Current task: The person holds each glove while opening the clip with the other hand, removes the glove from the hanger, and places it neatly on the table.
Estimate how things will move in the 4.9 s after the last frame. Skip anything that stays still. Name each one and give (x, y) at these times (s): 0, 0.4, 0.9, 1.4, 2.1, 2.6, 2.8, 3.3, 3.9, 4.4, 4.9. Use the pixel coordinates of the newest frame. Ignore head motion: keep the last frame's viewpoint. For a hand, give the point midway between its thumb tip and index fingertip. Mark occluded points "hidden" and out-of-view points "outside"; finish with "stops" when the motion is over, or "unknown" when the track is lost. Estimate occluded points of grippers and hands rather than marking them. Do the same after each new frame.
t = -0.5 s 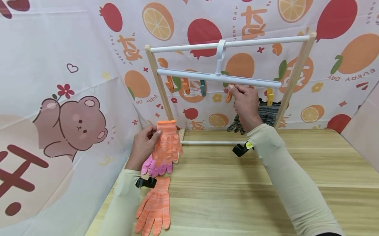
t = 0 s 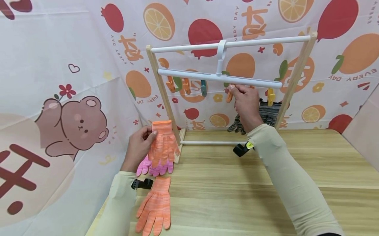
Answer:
orange knit glove: (163, 143) (160, 145) (156, 147) (152, 149) (148, 151) (143, 153) (141, 155) (138, 160) (136, 166) (135, 171) (134, 173)
left hand: (145, 132) (143, 133) (139, 135) (135, 137) (130, 138) (126, 140) (125, 141) (123, 145) (122, 151) (121, 155) (121, 157)

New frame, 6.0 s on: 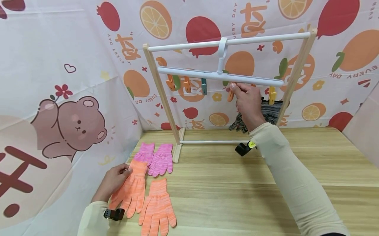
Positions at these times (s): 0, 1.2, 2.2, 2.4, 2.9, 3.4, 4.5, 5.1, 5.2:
dark grey striped glove: (238, 123) (238, 123) (238, 123) (238, 123) (238, 123) (238, 123) (238, 123) (249, 114) (249, 113)
left hand: (120, 171) (119, 178) (118, 168) (125, 164) (153, 156) (188, 143) (225, 118) (232, 111) (231, 111)
right hand: (220, 85) (221, 84) (217, 85) (215, 87) (215, 87) (219, 87) (237, 82) (245, 87) (242, 86)

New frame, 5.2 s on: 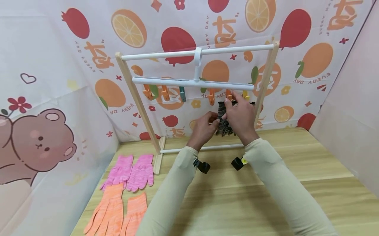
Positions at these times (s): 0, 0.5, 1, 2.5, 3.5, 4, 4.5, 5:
dark grey striped glove: (223, 120) (218, 124) (219, 124) (211, 134) (202, 140) (201, 142) (199, 144) (198, 145)
left hand: (210, 117) (204, 118) (203, 117) (196, 123) (189, 128) (187, 130) (186, 132) (185, 134)
right hand: (219, 93) (213, 96) (209, 97) (212, 95) stops

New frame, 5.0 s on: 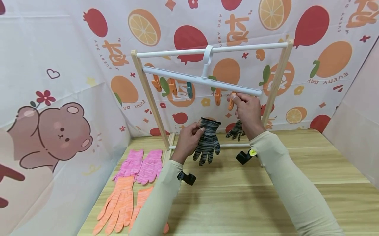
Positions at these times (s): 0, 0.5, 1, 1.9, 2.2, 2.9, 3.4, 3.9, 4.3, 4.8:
dark grey striped glove: (208, 140) (207, 141) (205, 143) (203, 145) (201, 146) (198, 148) (198, 150) (196, 151) (195, 152) (194, 154)
left hand: (194, 131) (194, 131) (192, 133) (188, 136) (187, 136) (185, 138) (183, 139) (181, 140) (180, 141) (179, 143)

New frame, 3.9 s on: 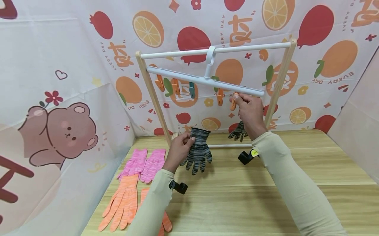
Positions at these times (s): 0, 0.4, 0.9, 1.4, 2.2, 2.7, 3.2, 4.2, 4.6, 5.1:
dark grey striped glove: (198, 150) (198, 152) (196, 153) (195, 154) (193, 156) (191, 158) (189, 159) (187, 161) stops
left hand: (184, 140) (183, 141) (182, 143) (181, 144) (179, 145) (177, 147) (175, 148) (173, 149) stops

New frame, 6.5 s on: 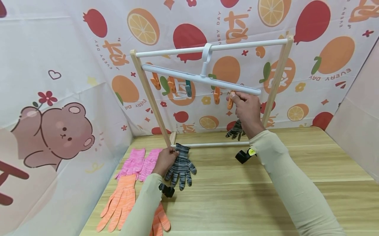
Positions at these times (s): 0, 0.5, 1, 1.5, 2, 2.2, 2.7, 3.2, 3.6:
left hand: (168, 154) (167, 155) (166, 157) (164, 159) (163, 158) (162, 157) (162, 154) (175, 147) (183, 145)

